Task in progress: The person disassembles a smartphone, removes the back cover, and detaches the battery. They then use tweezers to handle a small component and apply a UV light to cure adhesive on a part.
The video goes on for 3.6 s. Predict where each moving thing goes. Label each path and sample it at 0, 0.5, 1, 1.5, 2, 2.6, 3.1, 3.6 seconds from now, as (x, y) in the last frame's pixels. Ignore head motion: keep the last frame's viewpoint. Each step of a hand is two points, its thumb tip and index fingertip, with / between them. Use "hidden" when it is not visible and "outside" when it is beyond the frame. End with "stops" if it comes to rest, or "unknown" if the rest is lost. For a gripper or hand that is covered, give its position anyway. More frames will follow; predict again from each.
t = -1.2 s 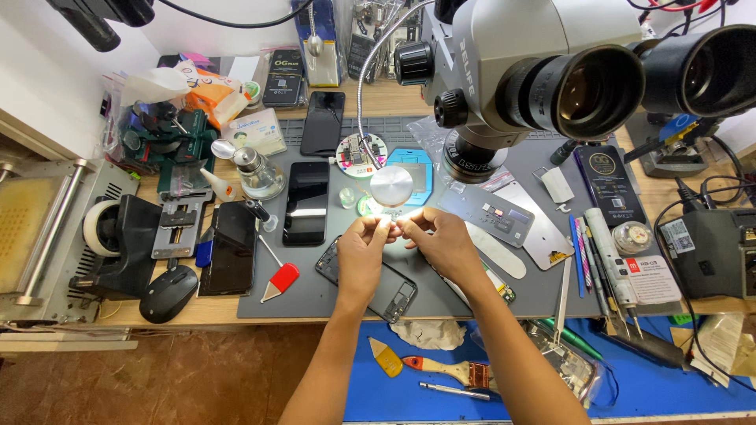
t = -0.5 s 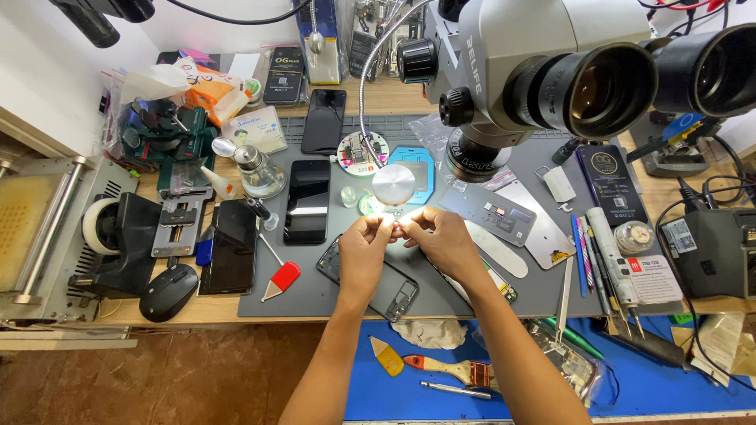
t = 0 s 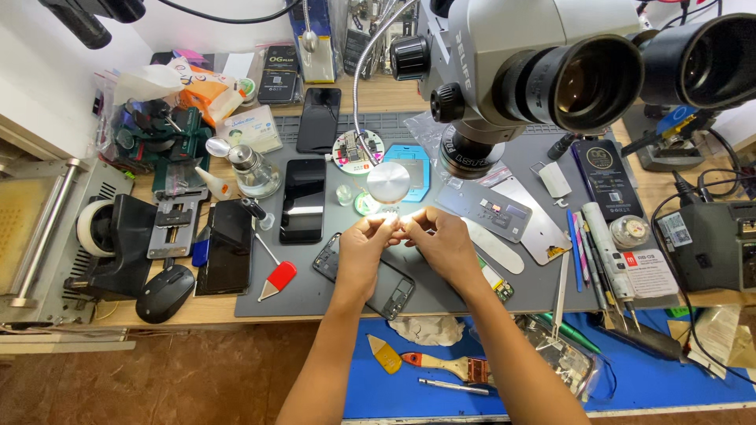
metal tweezers: (560, 295) (560, 295) (560, 295) (607, 261) (587, 251) (586, 254) (597, 255) (602, 261)
left hand: (395, 220)/(397, 220) (390, 233)/(390, 224) (403, 238)/(404, 228) (402, 237)/(400, 231) (387, 236)/(391, 233) stops
right hand: (401, 225)/(402, 233) (553, 261)/(558, 249) (574, 323)/(583, 299) (589, 257)/(614, 255) (572, 245)/(602, 246) (569, 244)/(595, 246) (578, 245)/(596, 239) (589, 249)/(601, 249)

